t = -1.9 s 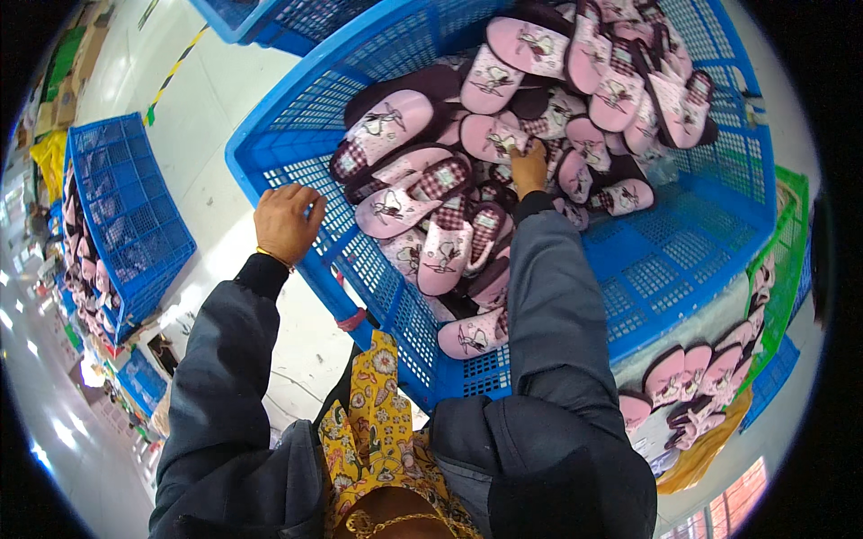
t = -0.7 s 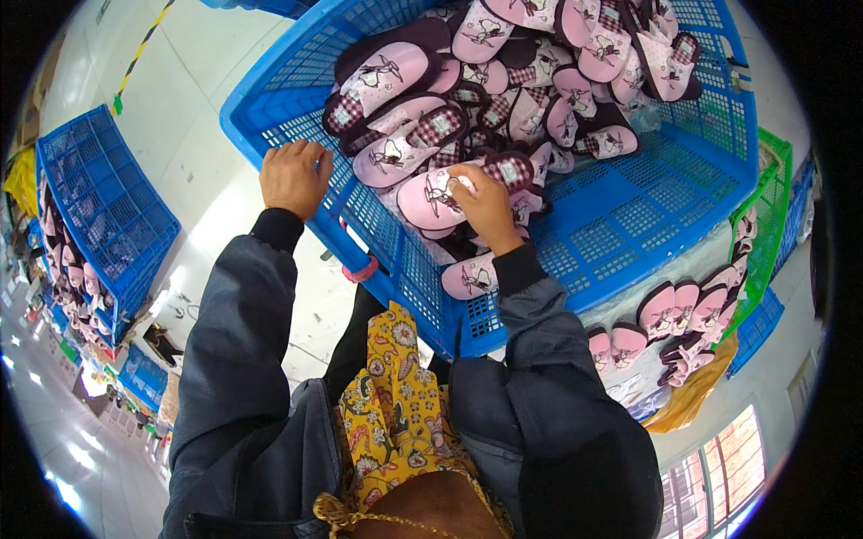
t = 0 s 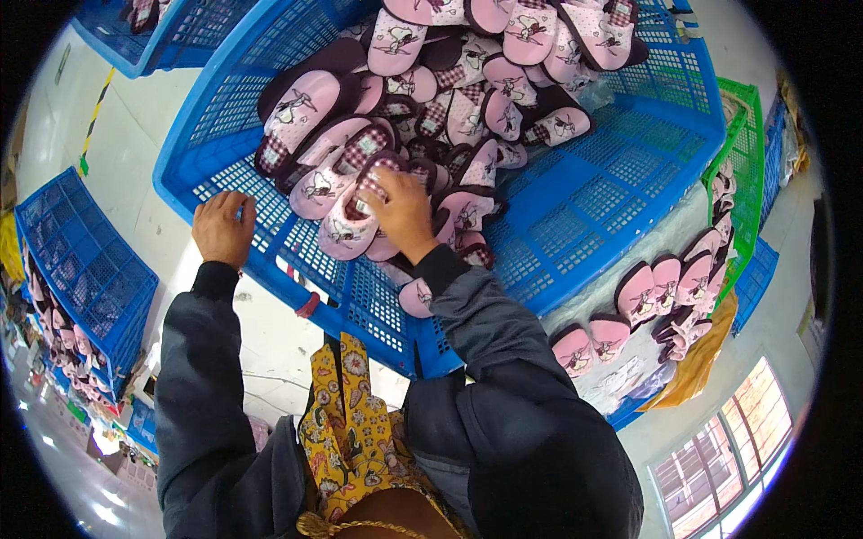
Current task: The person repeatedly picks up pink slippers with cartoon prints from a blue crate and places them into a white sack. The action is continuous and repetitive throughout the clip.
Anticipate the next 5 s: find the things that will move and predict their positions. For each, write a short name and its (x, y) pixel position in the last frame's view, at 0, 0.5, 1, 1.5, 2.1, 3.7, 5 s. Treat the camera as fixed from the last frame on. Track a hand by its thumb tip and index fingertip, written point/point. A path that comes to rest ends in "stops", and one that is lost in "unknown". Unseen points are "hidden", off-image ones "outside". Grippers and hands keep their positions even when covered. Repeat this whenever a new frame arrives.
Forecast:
pink cartoon slipper: (361, 205) (362, 205) (362, 205) (362, 205) (357, 218) (696, 314) (696, 314)
pink cartoon slipper: (465, 115) (465, 114) (485, 116) (367, 114) (329, 181) (677, 308) (677, 308)
left hand: (250, 200)/(243, 203) (244, 198)/(237, 202) (244, 203)/(238, 203) (250, 199)/(243, 200) (253, 193)/(245, 195) (300, 216)/(295, 215) (245, 196)/(240, 196)
right hand: (368, 193)/(378, 171) (478, 110)/(475, 102) (493, 123)/(500, 124) (389, 140)/(393, 126) (352, 197)/(347, 193) (638, 324)/(643, 314) (481, 170)/(479, 163)

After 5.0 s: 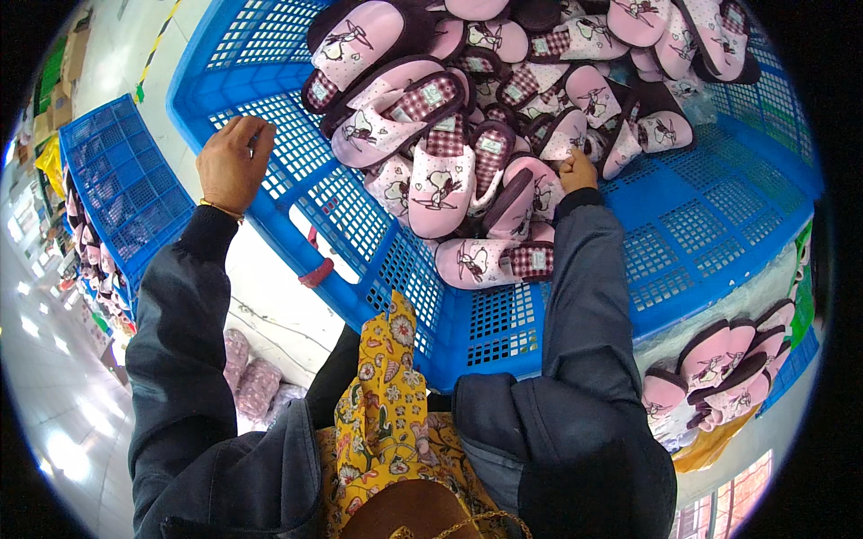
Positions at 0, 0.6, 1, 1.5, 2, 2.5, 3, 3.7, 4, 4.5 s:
pink cartoon slipper: (535, 89) (535, 89) (535, 81) (542, 76) (559, 84) (605, 142) (596, 134) (732, 109) (784, 299) (750, 407)
pink cartoon slipper: (564, 139) (560, 133) (574, 133) (574, 133) (574, 133) (574, 133) (566, 138) (656, 141) (668, 330) (699, 421)
left hand: (268, 130)/(263, 130) (266, 132)/(260, 134) (263, 134)/(257, 135) (261, 134)/(256, 136) (265, 133)/(259, 136) (262, 134)/(257, 133) (261, 132)/(256, 132) (280, 128)/(270, 119) (660, 242)/(651, 176) (657, 369)/(681, 297)
right hand: (564, 161)/(563, 152) (566, 144)/(573, 149) (533, 80)/(526, 80) (542, 79)/(540, 80) (574, 111)/(579, 121) (611, 155)/(612, 155) (569, 163)/(591, 130) (676, 143)/(702, 111) (686, 288)/(753, 276) (669, 389)/(722, 384)

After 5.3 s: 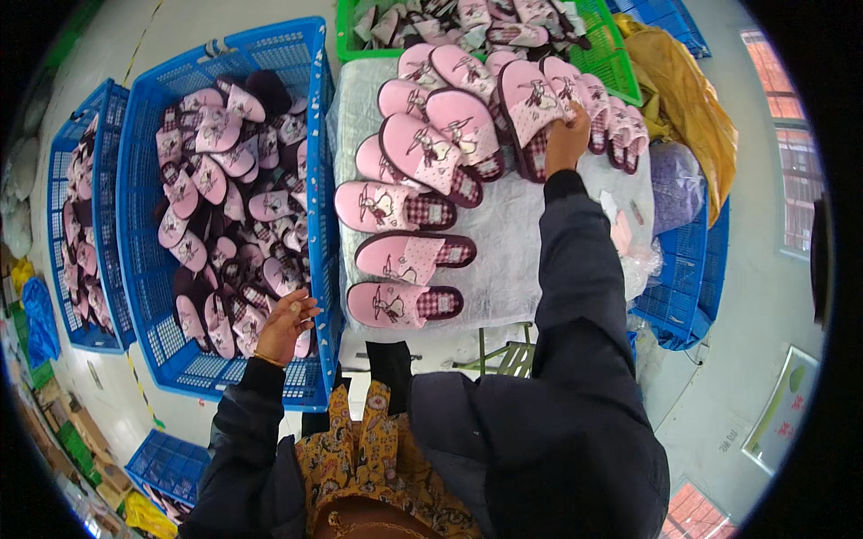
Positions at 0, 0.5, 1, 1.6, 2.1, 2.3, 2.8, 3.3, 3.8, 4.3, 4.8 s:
pink cartoon slipper: (568, 97) (560, 118) stops
pink cartoon slipper: hidden hidden (263, 252) (294, 233) (270, 239) (275, 238) (246, 244) (254, 231) (213, 286) (229, 296) (247, 280)
left hand: (293, 304)/(304, 292) (251, 332)/(256, 327) (211, 367)/(209, 365) (197, 370)/(197, 371) (199, 373)/(199, 375) (200, 371)/(200, 373) (201, 371)/(201, 373) (202, 369)/(201, 371) (202, 366)/(202, 367) (252, 331)/(248, 320) (267, 317)/(265, 309)
right hand: (559, 121)/(567, 106) (503, 169)/(507, 160) (279, 247)/(285, 245) (305, 227)/(314, 217) (290, 230)/(297, 223) (292, 231)/(299, 219) (262, 233)/(262, 224) (271, 230)/(270, 226) (233, 273)/(228, 263) (259, 291)/(252, 283) (272, 272)/(264, 264)

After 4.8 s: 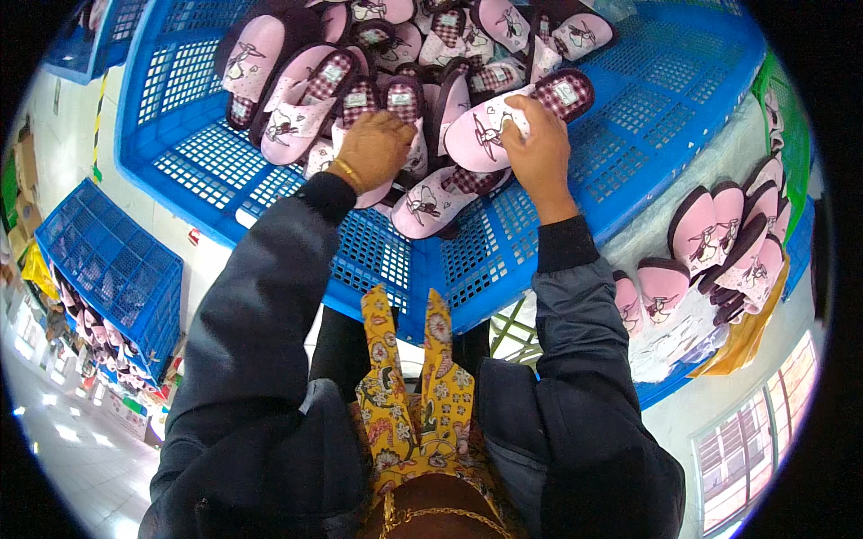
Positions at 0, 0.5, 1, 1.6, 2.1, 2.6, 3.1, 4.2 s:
pink cartoon slipper: (518, 123) (531, 119) (584, 260) (728, 450) (745, 364) (741, 310) (772, 339) hidden
pink cartoon slipper: (407, 124) (394, 105) (481, 120) (738, 345) (730, 332) (732, 289) hidden hidden
left hand: (399, 148)/(402, 133) (377, 133)/(371, 117) (455, 167)/(470, 151) (701, 375)/(735, 374) (618, 312)/(635, 292) (467, 300)/(466, 281) (379, 228)/(373, 211) (212, 167)/(208, 170)
right hand: (509, 123)/(512, 103) (509, 117)/(515, 91) (518, 196)/(512, 137) (686, 365)/(699, 355) (729, 351)/(728, 346) (725, 300)/(733, 300) (741, 302)/(739, 293) (474, 122)/(478, 119)

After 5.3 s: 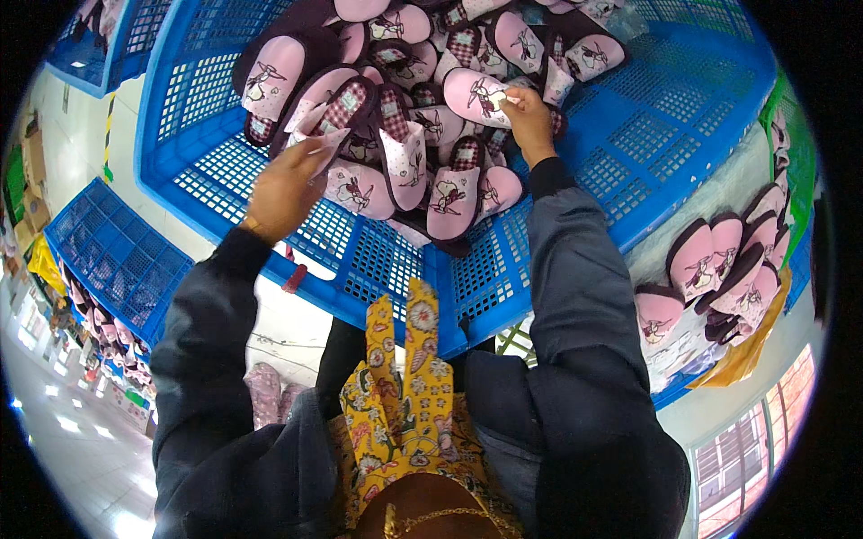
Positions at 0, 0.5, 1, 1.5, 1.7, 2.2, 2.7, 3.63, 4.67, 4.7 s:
pink cartoon slipper: (494, 102) (536, 135) (516, 147) (526, 140) (505, 146) (445, 170) (464, 164) (437, 194) stops
pink cartoon slipper: (402, 148) (405, 142) (416, 128) (336, 140) (349, 142) (378, 153) stops
pink cartoon slipper: hidden hidden hidden hidden hidden hidden hidden (484, 92) (408, 147) (408, 147)
left hand: (314, 177)/(325, 152) (401, 158)/(397, 142) (438, 181)/(427, 192) (347, 180)/(334, 176) (343, 174)/(323, 154) (327, 219)/(323, 202) (225, 177)/(220, 178) (213, 185)/(210, 183) (221, 177)/(217, 176) (220, 177)/(216, 175)
right hand: (499, 102)/(504, 93) (541, 155)/(553, 142) (526, 196)/(544, 185) (555, 168)/(561, 164) (536, 162)/(542, 152) (433, 187)/(426, 169) (462, 150)/(467, 142) (481, 83)/(483, 73) (429, 171)/(429, 153) (431, 172)/(431, 153)

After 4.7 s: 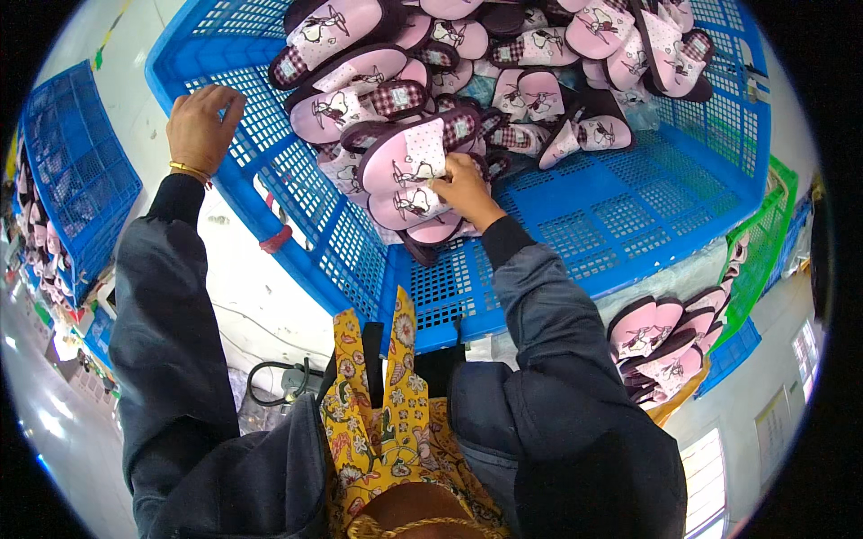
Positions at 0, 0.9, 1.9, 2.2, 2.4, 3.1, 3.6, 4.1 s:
pink cartoon slipper: (418, 202) (557, 380) (661, 396) stops
pink cartoon slipper: (418, 148) (620, 353) (640, 391) stops
pink cartoon slipper: hidden hidden hidden hidden hidden (473, 72) (491, 80) (395, 56)
left hand: (239, 100)/(234, 97) (298, 158)/(295, 150) (330, 221)/(323, 218) (286, 161)/(283, 158) (263, 132)/(259, 130) (248, 144)/(247, 142) (253, 135)/(251, 132) (262, 132)/(257, 131)
right hand: (433, 180)/(439, 163) (585, 404)/(593, 392) (606, 398)/(603, 395) (523, 288)/(517, 277) (473, 168)/(472, 164) (452, 76)/(468, 74) (510, 88)/(517, 92) (404, 40)/(400, 15)

